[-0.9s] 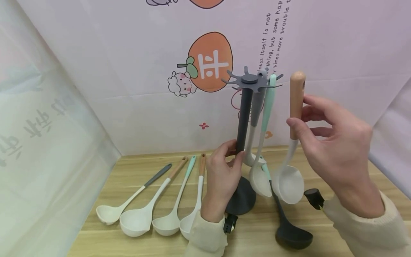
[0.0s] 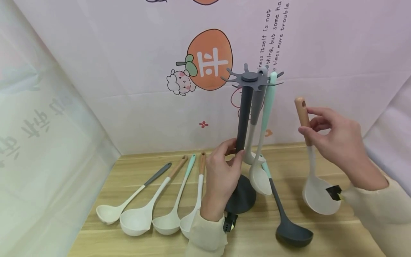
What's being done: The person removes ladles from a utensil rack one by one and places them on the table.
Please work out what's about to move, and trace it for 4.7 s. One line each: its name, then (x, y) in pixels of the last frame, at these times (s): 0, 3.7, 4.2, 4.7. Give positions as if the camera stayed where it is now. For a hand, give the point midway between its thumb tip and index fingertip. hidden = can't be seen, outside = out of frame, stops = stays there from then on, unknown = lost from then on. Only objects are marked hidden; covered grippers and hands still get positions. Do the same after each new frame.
white ladle with wooden handle: (311, 157) (309, 202) hidden hidden
right hand: (306, 120) (294, 166) unknown

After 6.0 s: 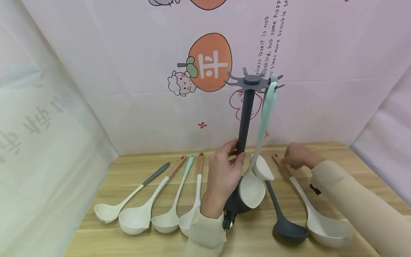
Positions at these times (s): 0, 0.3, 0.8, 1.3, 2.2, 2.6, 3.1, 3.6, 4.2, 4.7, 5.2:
cream ladle with mint handle: (259, 146) (259, 146) (259, 146) (258, 146) (259, 146) (258, 146) (261, 145) (266, 147) (281, 144) (300, 145) (319, 149)
right hand: (288, 164) (285, 136) (282, 123) (268, 124) (270, 109) (269, 107) (272, 105) (278, 106) (296, 103) (312, 102) (319, 110)

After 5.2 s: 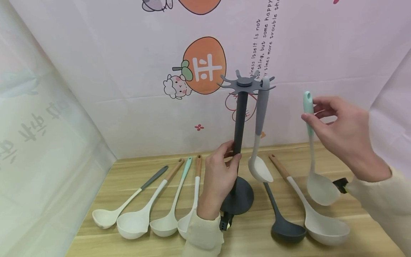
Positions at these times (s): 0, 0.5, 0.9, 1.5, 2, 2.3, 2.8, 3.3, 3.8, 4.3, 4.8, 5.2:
cream ladle with mint handle: (312, 148) (324, 160) (329, 170) (329, 178) (323, 179) (318, 180) (312, 179) (309, 178) (300, 171) stops
right hand: (311, 110) (312, 126) (313, 135) (310, 142) (303, 150) (298, 153) (293, 160) stops

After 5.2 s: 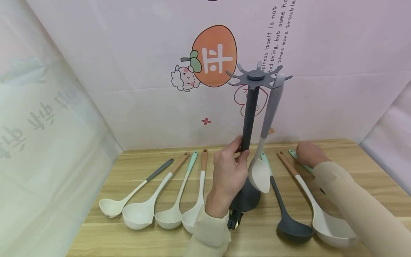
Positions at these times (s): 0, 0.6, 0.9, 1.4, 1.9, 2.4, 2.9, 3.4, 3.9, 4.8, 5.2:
cream ladle with mint handle: (311, 171) (311, 171) (312, 171) (323, 182) (329, 187) stops
right hand: (305, 160) (304, 161) (304, 162) (304, 159) (291, 117) (281, 106) (272, 110) (272, 109) (273, 109) (274, 106) (278, 107)

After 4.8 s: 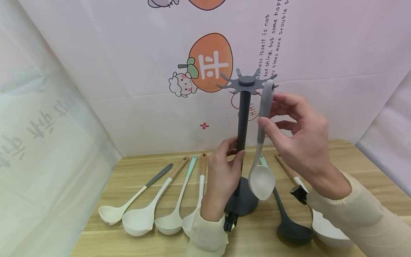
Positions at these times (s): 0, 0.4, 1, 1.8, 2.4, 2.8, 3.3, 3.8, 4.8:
white ladle with gray handle: (261, 141) (263, 143) (273, 142) (318, 143) (346, 158) (355, 168) (349, 172) (317, 160) (327, 168)
right hand: (269, 109) (273, 110) (285, 109) (309, 112) (327, 132) (331, 140) (327, 146) (319, 153) (315, 156)

